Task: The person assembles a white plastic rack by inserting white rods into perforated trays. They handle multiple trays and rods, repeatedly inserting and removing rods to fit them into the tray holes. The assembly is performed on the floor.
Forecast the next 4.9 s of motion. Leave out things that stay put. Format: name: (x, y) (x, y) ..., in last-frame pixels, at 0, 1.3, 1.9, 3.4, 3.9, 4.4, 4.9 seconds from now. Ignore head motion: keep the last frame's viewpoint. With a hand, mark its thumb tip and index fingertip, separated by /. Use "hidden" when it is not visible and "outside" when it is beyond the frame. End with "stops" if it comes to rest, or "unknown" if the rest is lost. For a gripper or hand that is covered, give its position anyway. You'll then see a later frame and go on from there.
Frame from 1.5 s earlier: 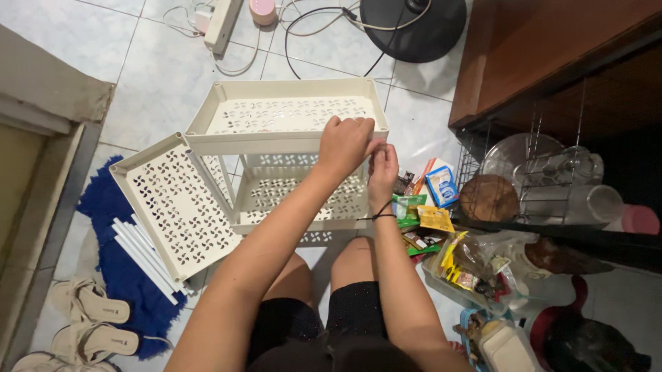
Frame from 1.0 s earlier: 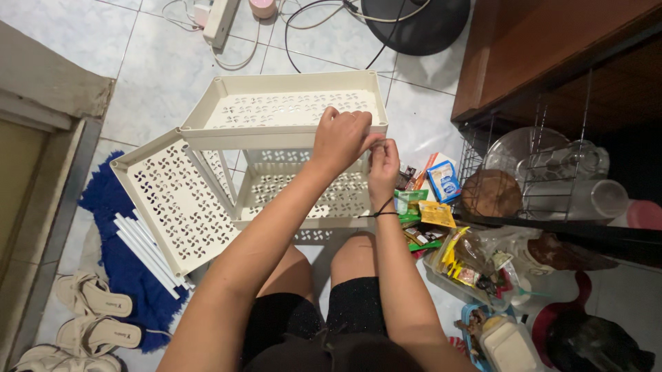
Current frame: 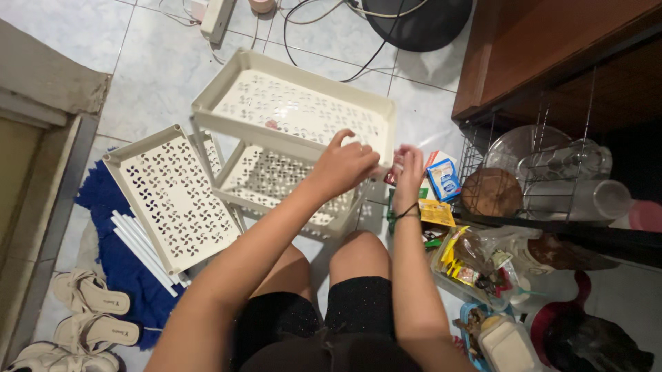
white perforated tray with pink stain: (295, 112) (281, 102) (276, 110) (292, 139) (289, 166) (275, 171) (281, 141)
white perforated tray: (288, 186) (318, 194) (328, 193) hidden hidden hidden (305, 210)
left hand: (377, 170)/(370, 163) (341, 170)/(351, 133) (327, 194)/(347, 170) (263, 226)/(264, 223) (223, 187)/(228, 167) (361, 202)/(363, 197) (368, 180)/(370, 171)
right hand: (409, 154)/(399, 147) (356, 163)/(351, 166) (358, 185)/(357, 197) (379, 99)/(371, 99) (386, 187)/(378, 177) (372, 203)/(372, 186) (381, 192)/(377, 194)

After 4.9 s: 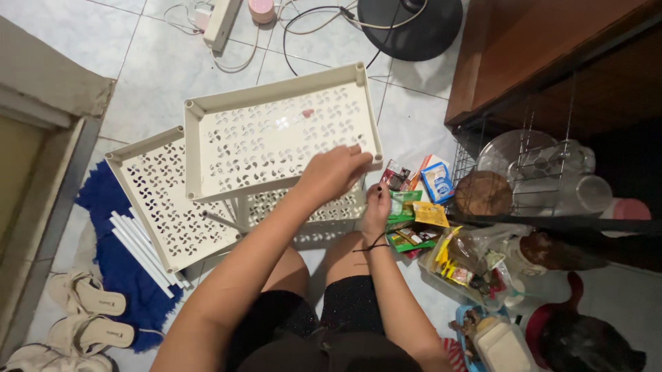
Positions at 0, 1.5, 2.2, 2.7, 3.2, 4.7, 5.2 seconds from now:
white perforated tray with pink stain: (279, 132) (87, 169) (156, 196) (146, 200) (138, 199) stops
white perforated tray: (300, 205) (267, 199) (267, 199) (267, 199) (267, 196) (310, 184) (307, 186)
white plastic rod: hidden hidden (222, 245) (222, 245) (223, 220) (245, 166) (231, 170)
white plastic rod: hidden (196, 167) (196, 167) (196, 167) (196, 146) (219, 141) (210, 153)
white plastic rod: hidden (338, 143) (338, 143) (338, 143) (336, 133) (340, 104) (327, 108)
white plastic rod: hidden (350, 213) (350, 213) (350, 213) (341, 201) (380, 131) (365, 121)
left hand: (362, 172)/(365, 164) (114, 223)/(91, 208) (141, 240)/(132, 235) (145, 239)/(125, 235) (228, 233)/(203, 215) (269, 207)/(263, 202) (272, 216)/(265, 208)
right hand: (374, 187)/(370, 190) (171, 223)/(187, 196) (277, 213)/(276, 206) (249, 245)/(244, 224) (227, 218)/(222, 215) (246, 189)/(243, 194) (239, 177)/(243, 206)

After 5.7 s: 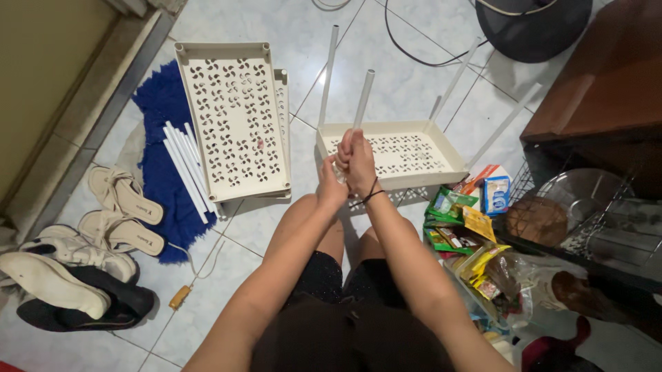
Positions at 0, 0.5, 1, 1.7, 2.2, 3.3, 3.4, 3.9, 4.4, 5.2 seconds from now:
white perforated tray: (393, 155) (387, 157) (346, 91) (395, 98) (395, 106) (387, 140) (393, 142) (391, 152) (397, 153) (407, 151)
white plastic rod: (360, 114) (353, 116) (437, 155) (444, 208) hidden (413, 143) (414, 151) (414, 166) (414, 177) (404, 210)
white plastic rod: (329, 74) (326, 70) (429, 31) (494, 99) (489, 123) (394, 200) (395, 203) (386, 203) hidden hidden
white plastic rod: (455, 80) (453, 84) (415, 74) (438, 129) (436, 138) (446, 157) (447, 161) (443, 166) (450, 175) (470, 183)
white plastic rod: (503, 126) (498, 135) (428, 143) hidden hidden hidden hidden hidden hidden (447, 184)
left hand: (352, 180)/(335, 160) (347, 171)/(332, 153) (346, 149)/(352, 115) (386, 139)/(374, 102) (379, 146)/(371, 103) (394, 157)/(391, 107) (395, 159)/(399, 117) (396, 168)/(406, 138) (397, 176)/(408, 147) (382, 178)/(393, 154)
right hand: (362, 129)/(349, 150) (352, 119)/(362, 105) (353, 154)/(354, 149) (368, 166)/(375, 163) (365, 177)/(369, 181) (402, 145)/(406, 139) (401, 154)/(403, 149) (402, 164)/(410, 157) (399, 173)/(399, 171) (387, 176)/(384, 177)

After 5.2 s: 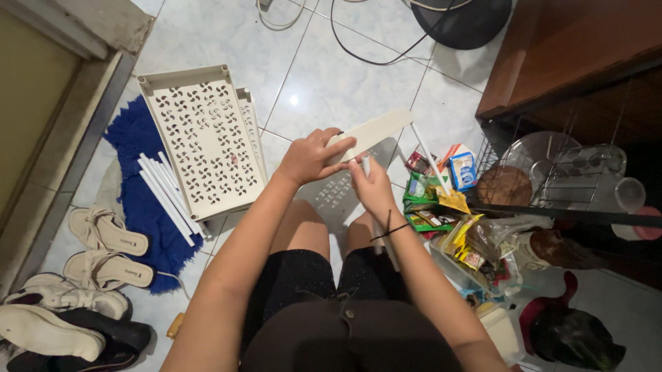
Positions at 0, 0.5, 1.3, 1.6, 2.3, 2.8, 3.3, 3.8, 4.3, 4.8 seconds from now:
white perforated tray: (364, 137) (356, 140) (355, 116) (359, 106) (362, 104) (360, 107) (351, 101) (352, 103) (330, 127) (332, 119)
white plastic rod: (372, 191) (346, 182) (315, 165) (312, 161) (327, 192) (319, 206) (363, 120) (419, 102) (399, 132) (401, 173)
white plastic rod: hidden hidden (322, 209) (331, 223) (329, 207) (326, 204) (375, 123) (415, 104) (394, 134) (394, 181)
white plastic rod: (430, 158) (431, 148) (438, 142) (441, 131) (445, 128) (443, 132) (435, 121) (430, 132) (402, 139) (414, 174)
white plastic rod: (405, 160) (384, 177) (402, 149) (405, 137) (410, 132) (408, 133) (410, 137) (409, 141) (402, 165) (399, 156)
left hand: (347, 166)/(352, 142) (329, 179)/(331, 153) (318, 142)/(312, 120) (323, 138)/(315, 116) (323, 137)/(317, 113) (321, 137)/(315, 114) (304, 127)/(297, 106) (303, 131)/(297, 108) (390, 124)/(401, 107) (394, 128)/(400, 116)
right hand: (351, 163)/(350, 165) (334, 177)/(331, 173) (301, 157)/(297, 162) (306, 160)/(306, 153) (308, 153)/(302, 159) (313, 160)/(303, 164) (361, 129)/(363, 128) (411, 112)/(415, 115) (393, 135)/(391, 135) (400, 136)/(392, 144)

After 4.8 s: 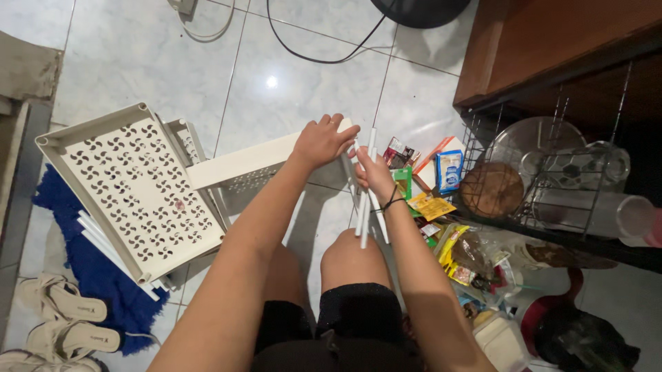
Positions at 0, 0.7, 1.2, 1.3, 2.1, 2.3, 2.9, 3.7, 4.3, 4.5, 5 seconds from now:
white perforated tray: (264, 165) (264, 165) (267, 159) (268, 161) (268, 164) (266, 155) (278, 175) (284, 170) stops
white plastic rod: (367, 191) (367, 199) (374, 202) (371, 161) (380, 198) (393, 194) (357, 156) (215, 218) (112, 250) (103, 232) hidden
white plastic rod: (361, 202) (359, 209) (368, 215) (366, 161) (386, 209) (389, 202) (353, 166) (210, 218) (98, 250) (97, 240) hidden
white plastic rod: (374, 202) (376, 197) (375, 205) (379, 216) (378, 189) (373, 154) (358, 119) (349, 108) stops
white plastic rod: (352, 188) (353, 199) (354, 207) (358, 210) (359, 198) (364, 193) (373, 206) (355, 186) (355, 186) (355, 186) (374, 192)
left hand: (351, 145)/(355, 130) (352, 144)/(356, 128) (355, 147)/(360, 135) (356, 147)/(361, 135) (352, 139)/(355, 121) (340, 113)/(327, 101) (314, 128)/(317, 124) (233, 220)/(237, 216) (130, 261)/(107, 258) (137, 253)/(108, 250) (136, 234)/(107, 224)
right hand: (361, 151)/(353, 160) (365, 153)/(355, 160) (363, 160)/(360, 168) (362, 162)/(366, 160) (373, 159)/(366, 170) (386, 149)/(375, 147) (342, 113)/(338, 103) (197, 196)/(189, 170) (189, 256)/(182, 248) (262, 216)/(258, 207) (350, 187)/(352, 184)

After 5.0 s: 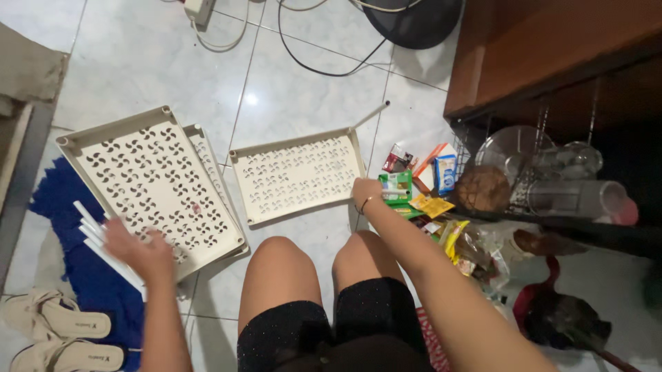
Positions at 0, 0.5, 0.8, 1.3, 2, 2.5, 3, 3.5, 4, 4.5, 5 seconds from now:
white perforated tray: (298, 176) (267, 131) (271, 125) (284, 119) (296, 113) (308, 121) (324, 127) (328, 128) (320, 118) (313, 103) (298, 126)
white plastic rod: (370, 115) (374, 134) (364, 161) hidden hidden hidden hidden hidden (312, 216) (358, 207) (397, 187)
white plastic rod: (385, 191) (367, 187) (364, 188) (348, 200) (340, 212) (337, 220) (329, 227) (321, 233) (369, 251) (336, 192) (353, 178)
left hand: (154, 233)/(125, 221) (301, 207)/(294, 183) (291, 197)/(281, 174) (287, 183)/(283, 161) (287, 174)/(289, 155) (297, 182)/(294, 157) (305, 179)/(303, 155) (307, 181)/(308, 158) (298, 170)/(298, 147) (290, 131)/(285, 110) (275, 71)/(272, 61)
right hand: (359, 188)/(361, 185) (328, 204)/(327, 202) (308, 207)/(310, 202) (295, 201)/(293, 194) (288, 202)/(289, 196) (290, 205)/(291, 198) (296, 210)/(296, 211) (299, 209)/(301, 218) (342, 223)/(344, 236) (312, 190)/(308, 184) (316, 193)/(318, 185)

